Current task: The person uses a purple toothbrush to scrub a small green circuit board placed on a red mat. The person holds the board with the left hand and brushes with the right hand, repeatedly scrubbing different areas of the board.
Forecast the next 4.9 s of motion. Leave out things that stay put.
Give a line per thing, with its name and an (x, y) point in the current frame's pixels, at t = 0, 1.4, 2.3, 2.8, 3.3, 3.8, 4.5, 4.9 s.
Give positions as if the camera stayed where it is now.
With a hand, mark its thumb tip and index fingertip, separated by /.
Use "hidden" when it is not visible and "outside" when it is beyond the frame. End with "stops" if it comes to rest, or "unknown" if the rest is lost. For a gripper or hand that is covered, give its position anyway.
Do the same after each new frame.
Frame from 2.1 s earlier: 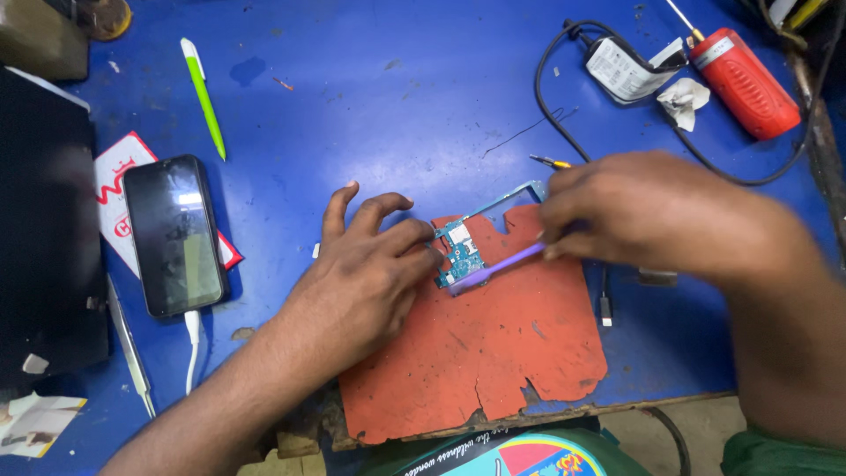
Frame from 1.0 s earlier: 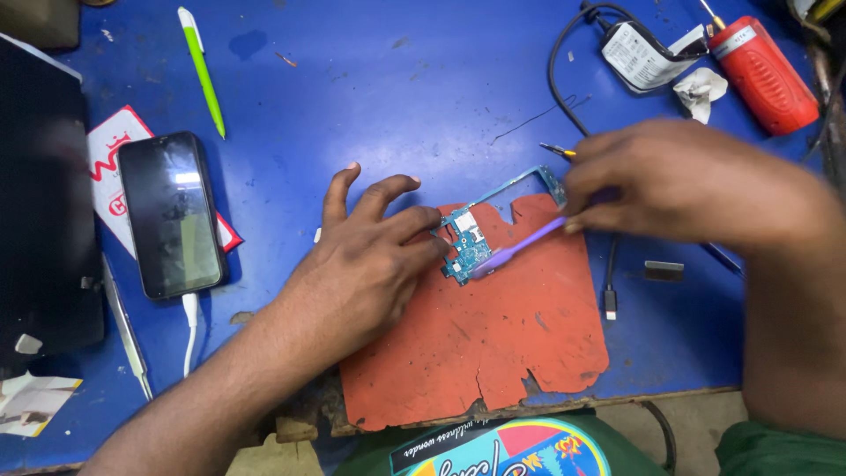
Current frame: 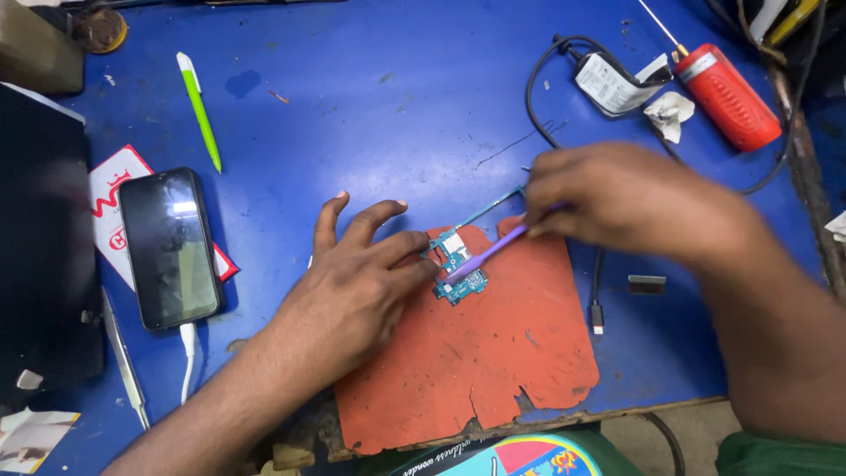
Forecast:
purple toothbrush: (500, 246) (476, 260) (513, 238) (484, 258) (507, 244) (484, 258) stops
right hand: (542, 239)/(524, 225) (527, 249)/(516, 233) (542, 247)/(527, 228) (537, 249)/(527, 231) (535, 245)/(516, 230) (544, 244)/(523, 232) (538, 255)/(527, 239) (533, 248)/(509, 234)

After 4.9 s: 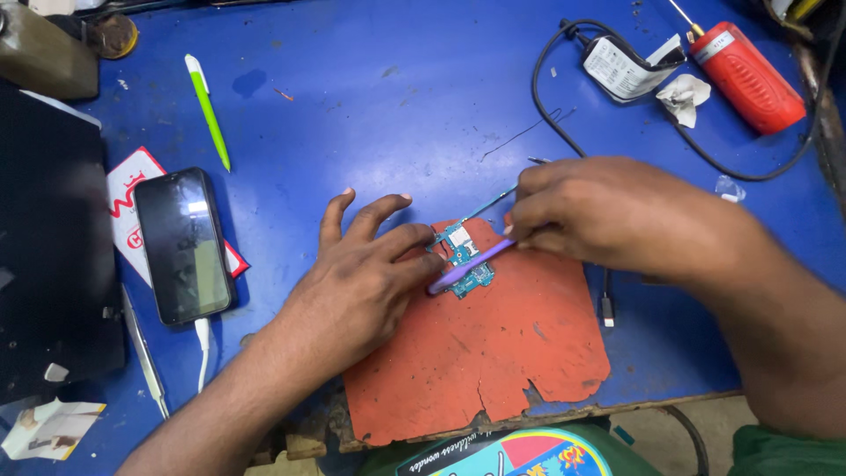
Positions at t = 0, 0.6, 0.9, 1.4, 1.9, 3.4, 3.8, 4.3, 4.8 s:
purple toothbrush: (486, 255) (499, 249) (510, 243) (497, 261) (517, 245) (500, 240) (486, 252) (518, 244) (495, 263)
right hand: (539, 240)/(514, 227) (549, 242)/(531, 227) (549, 240)/(528, 227) (552, 245)/(531, 232) (550, 244)/(535, 226) (556, 229)/(535, 216) (543, 233)/(522, 218) (539, 249)/(521, 229) (552, 247)/(537, 231)

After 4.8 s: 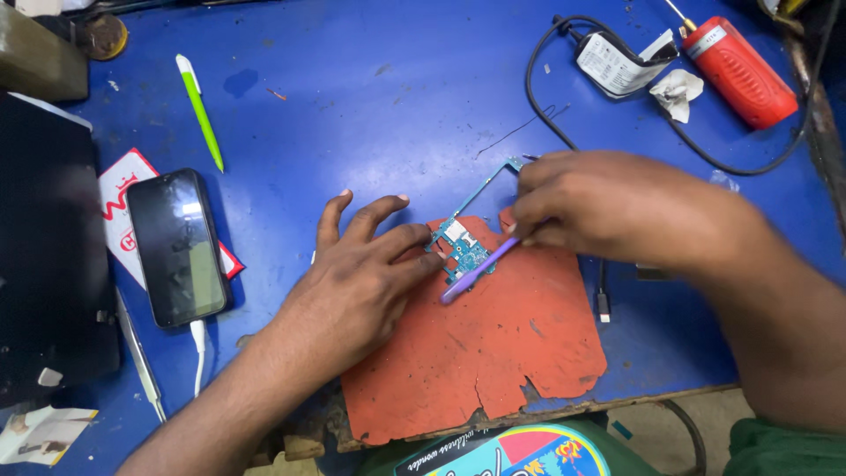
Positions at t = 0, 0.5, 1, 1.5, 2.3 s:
purple toothbrush: (492, 259) (496, 269) (495, 268) (499, 238) (502, 237)
small green circuit board: (461, 246) (463, 247) (456, 274) stops
left hand: (404, 284)/(437, 259) (403, 285)/(438, 258) (399, 298)/(432, 289) (405, 299)/(429, 298) (407, 301)/(430, 296)
right hand: (549, 242)/(534, 227) (547, 253)/(527, 238) (528, 234)/(511, 224) (530, 213)/(525, 212) (540, 207)/(527, 206)

